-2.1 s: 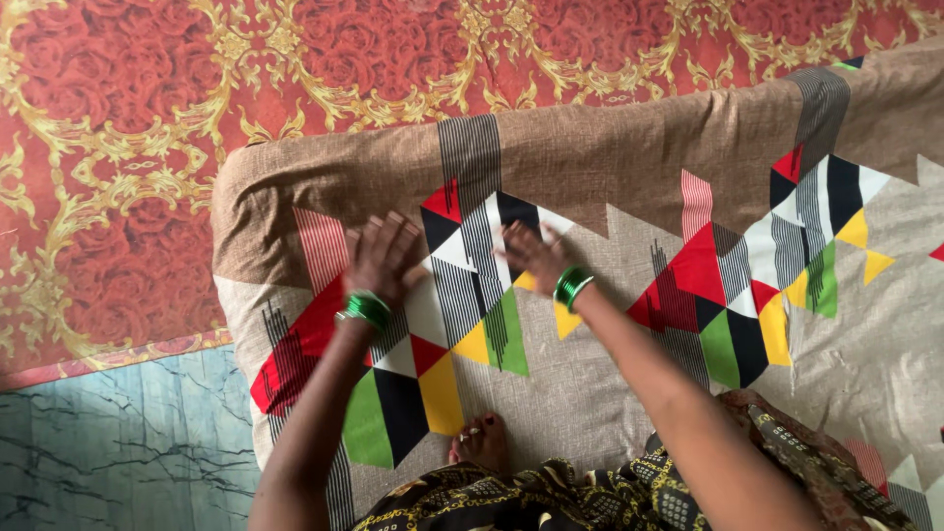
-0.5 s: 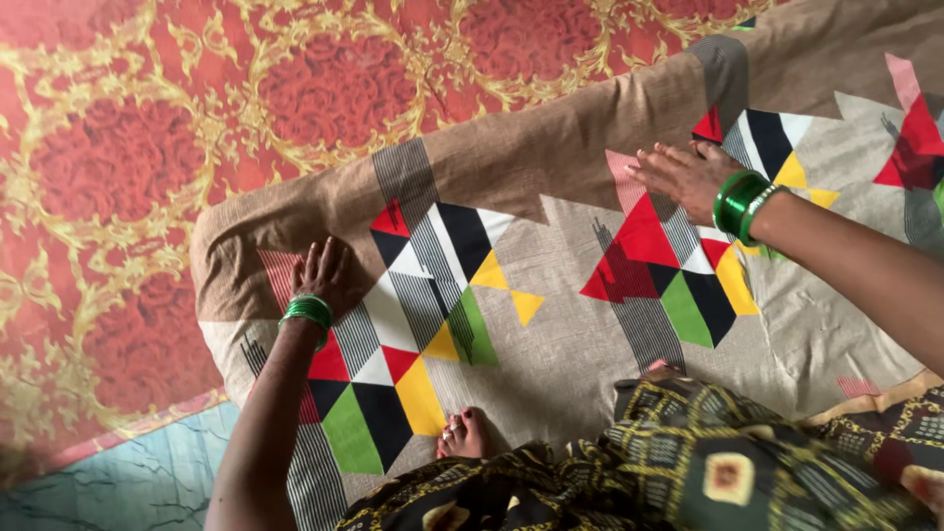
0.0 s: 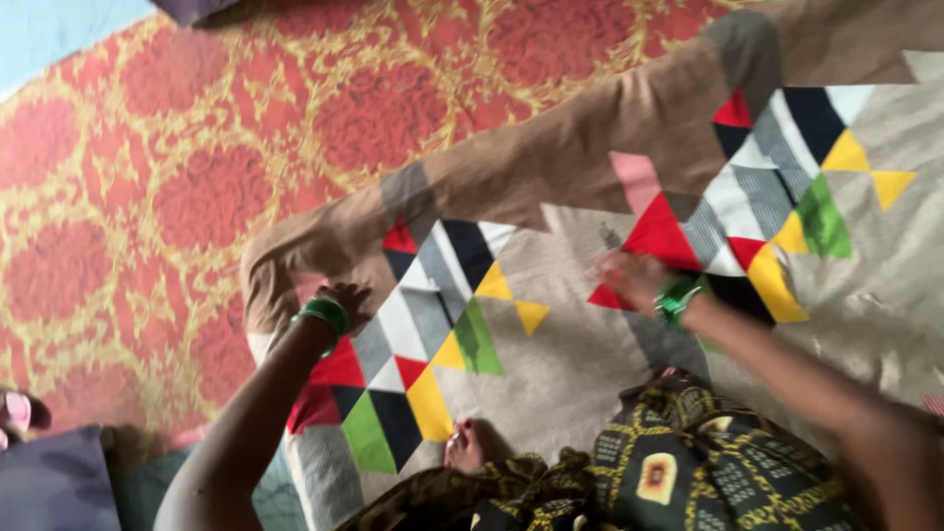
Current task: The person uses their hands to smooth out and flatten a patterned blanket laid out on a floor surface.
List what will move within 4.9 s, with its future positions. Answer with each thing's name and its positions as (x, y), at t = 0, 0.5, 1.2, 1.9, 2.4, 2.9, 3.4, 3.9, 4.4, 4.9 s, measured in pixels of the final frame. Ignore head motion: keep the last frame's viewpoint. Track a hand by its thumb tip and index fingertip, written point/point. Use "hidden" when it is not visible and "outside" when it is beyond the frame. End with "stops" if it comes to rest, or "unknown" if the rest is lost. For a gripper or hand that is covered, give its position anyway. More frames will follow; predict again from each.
geometric patterned blanket: (634, 251) (686, 269) (711, 280) (724, 282) (724, 274) (723, 272) (715, 274) (744, 259) (736, 279) (698, 291)
left hand: (371, 318)/(370, 291) (583, 331)/(576, 293) (629, 308)/(636, 270) (560, 226)/(564, 186) (702, 311)/(714, 290) (617, 215)/(624, 168) (684, 255)/(691, 216) (638, 196)/(652, 157) (795, 253)/(815, 209) (679, 209)/(699, 170)
right hand: (644, 299)/(595, 272) (617, 304)/(587, 286) (767, 274)/(817, 230) (774, 279)/(813, 231) (734, 231)/(756, 184) (714, 243)/(751, 194) (727, 240)/(748, 190) (726, 216)/(738, 193) (725, 292)/(717, 264) (741, 292)/(747, 246)

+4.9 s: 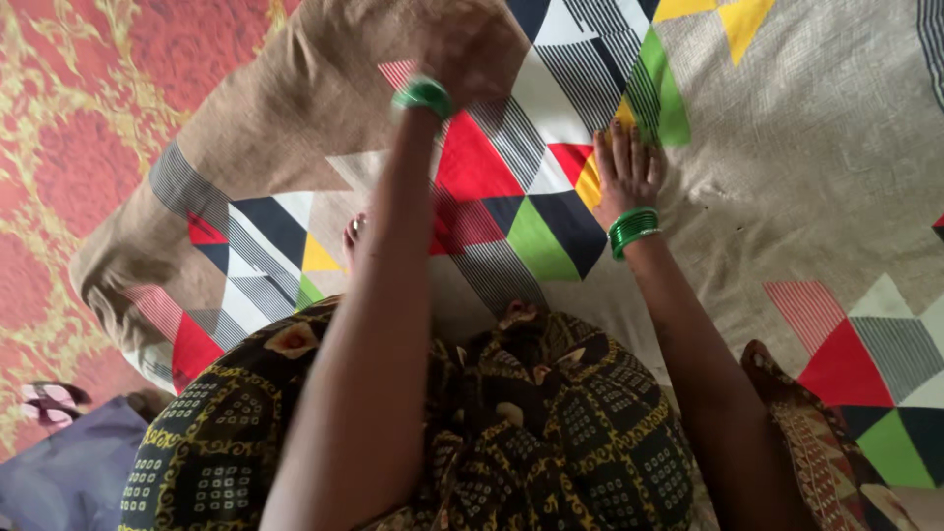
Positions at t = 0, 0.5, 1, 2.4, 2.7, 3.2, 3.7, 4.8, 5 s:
geometric patterned blanket: (546, 199) (574, 168) (551, 155) (630, 93) (623, 105) (638, 108) (623, 89) (741, 49) (774, 30)
left hand: (509, 100)/(519, 39) (429, 89)/(441, 24) (519, 136)/(548, 80) (500, 66)/(533, 23) outside (512, 77)/(535, 32) outside outside outside
right hand: (604, 184)/(600, 128) (594, 173)/(605, 120) (604, 181)/(616, 133) (568, 110)/(530, 57) (570, 115)/(535, 79) (565, 125)/(534, 79) (522, 98)/(473, 36) (494, 0)/outside outside

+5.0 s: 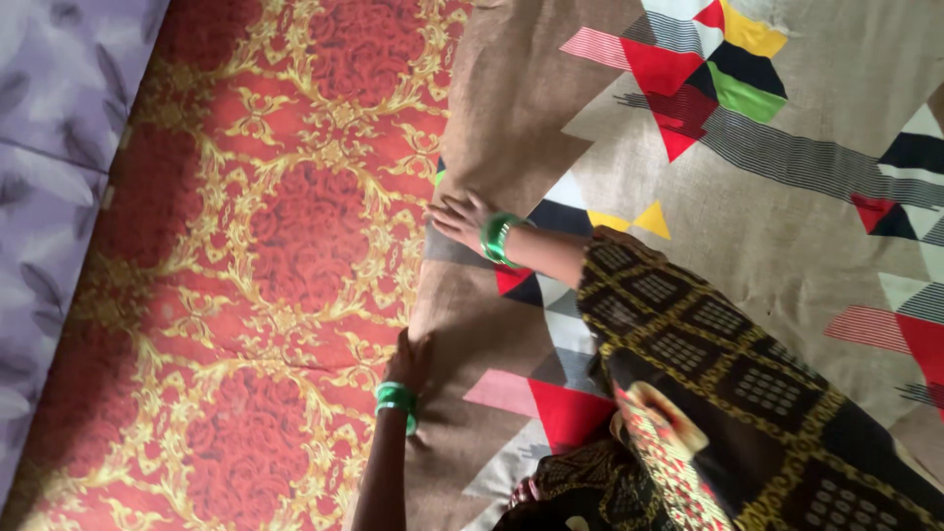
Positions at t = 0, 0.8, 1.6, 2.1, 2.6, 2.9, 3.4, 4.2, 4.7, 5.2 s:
geometric patterned blanket: (679, 221) (648, 195) (631, 221) (629, 212) (625, 217) (596, 211) (600, 199) (647, 185) (641, 194) (655, 194)
left hand: (429, 338)/(405, 326) (452, 246)/(433, 216) (530, 214)/(509, 203) (470, 203)/(489, 207) (486, 221)/(484, 221) (474, 226)/(462, 222) (493, 246)/(477, 207) (480, 251)/(469, 210) (480, 252)/(468, 210) (484, 245)/(469, 209)
right hand: (472, 241)/(432, 219) (501, 194)/(487, 191) (496, 156)/(486, 147) (524, 153)/(490, 145) (500, 172)/(489, 147) (499, 160)/(490, 151) (530, 193)/(491, 176) (538, 194)/(504, 174) (626, 119)/(645, 61) (511, 175)/(503, 128)

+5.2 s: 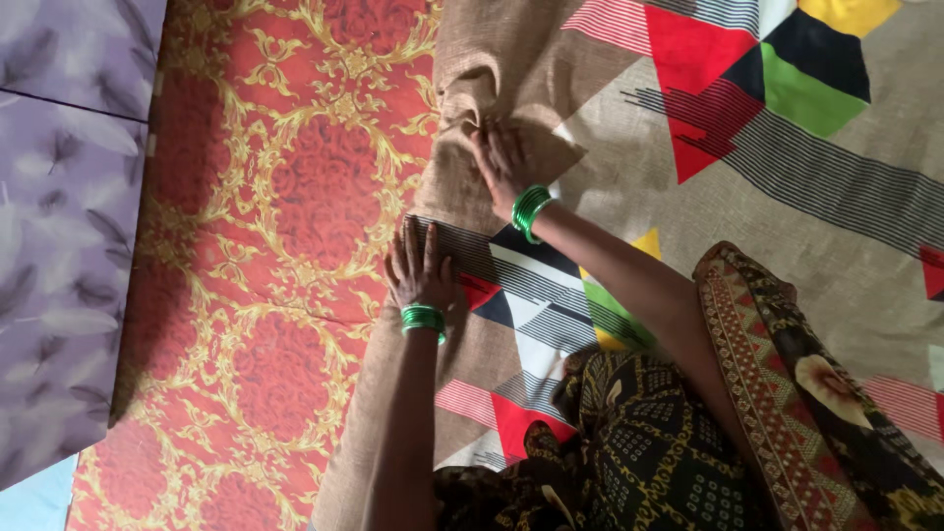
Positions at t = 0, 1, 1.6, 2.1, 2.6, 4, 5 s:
geometric patterned blanket: (656, 221) (674, 201) (716, 189) (724, 190) (719, 193) (733, 212) (726, 243)
left hand: (454, 256)/(436, 220) (507, 180)/(485, 140) (510, 121)/(513, 74) (461, 30)/(439, 17) outside (520, 53)/(493, 6) (603, 221)/(599, 172)
right hand: (498, 173)/(487, 124) (676, 125)/(717, 60) (671, 126)/(716, 59) (667, 123)/(712, 55) stops

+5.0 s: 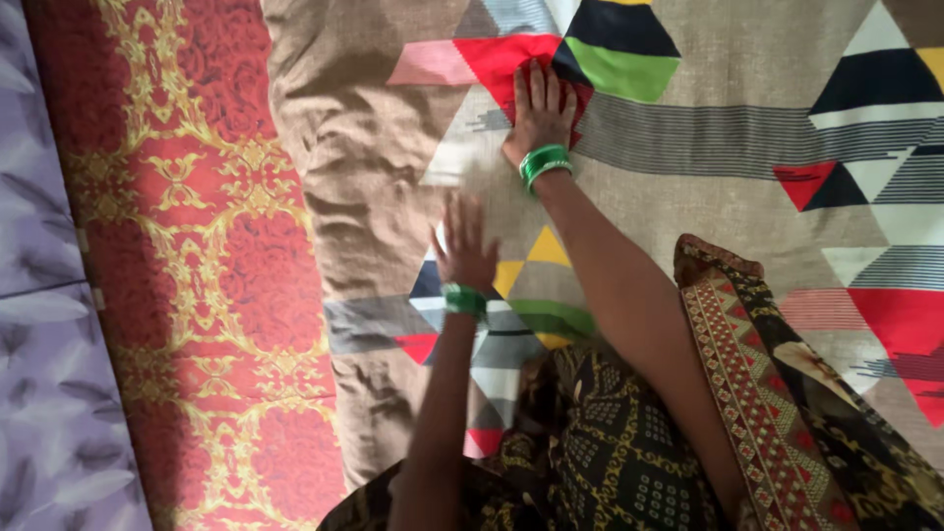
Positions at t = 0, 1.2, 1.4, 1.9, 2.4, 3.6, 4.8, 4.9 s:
geometric patterned blanket: (612, 221) (589, 225) (572, 208) (541, 224) (534, 235) (471, 293) (548, 262) (552, 260)
left hand: (500, 241)/(475, 202) (511, 301)/(486, 269) (514, 302)/(487, 269) (512, 303)/(485, 270) (502, 321)/(488, 286) (433, 372)/(396, 353) (430, 339)/(395, 313) (429, 335)/(396, 307)
right hand: (517, 131)/(521, 65) (448, 178)/(434, 127) (567, 85)/(585, 17) (391, 216)/(367, 177) (473, 241)/(434, 203) (431, 309)/(388, 323) (442, 295)/(398, 295) (445, 290)/(400, 289)

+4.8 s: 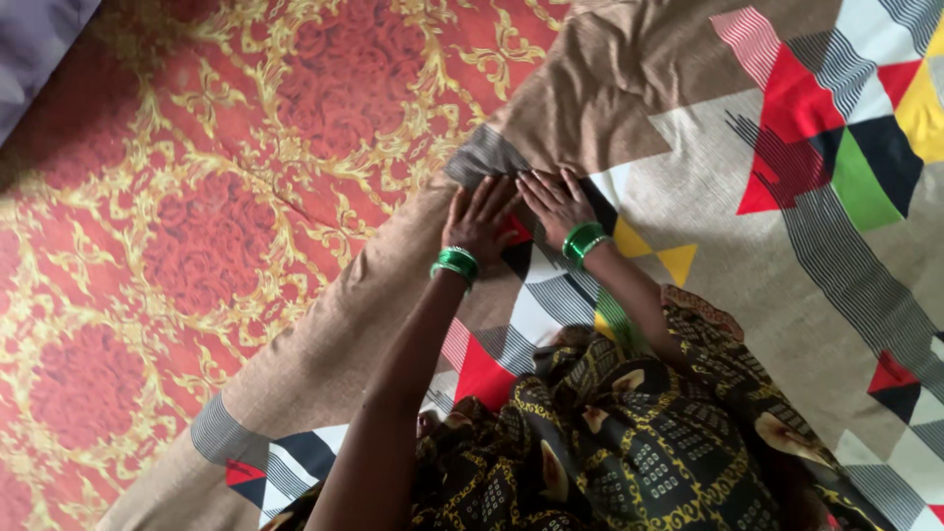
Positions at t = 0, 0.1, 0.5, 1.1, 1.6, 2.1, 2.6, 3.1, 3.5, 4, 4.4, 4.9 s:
geometric patterned blanket: (679, 265) (677, 268) (681, 262) (698, 257) (723, 251) (765, 248) (790, 261) (853, 270) (872, 302) (851, 290) (834, 287) (815, 289)
left hand: (515, 237)/(516, 190) (518, 234)/(521, 186) (520, 217)/(520, 171) (602, 266)/(621, 221) (565, 185)/(587, 139) (537, 132)/(555, 90) (569, 56)/(563, 34) (757, 218)/(792, 185) (730, 165)/(771, 127) (698, 27)/outside (807, 323)/(854, 292) (783, 275)/(830, 235)
right hand: (546, 215)/(519, 180) (549, 215)/(520, 178) (571, 187)/(535, 138) (666, 192)/(715, 127) (657, 190)/(716, 120) (661, 198)/(697, 135) (670, 199)/(679, 146) (816, 249)/(828, 203) (795, 296)/(821, 247) (791, 305)/(822, 258) (770, 294)/(819, 270) (797, 325)/(847, 288)

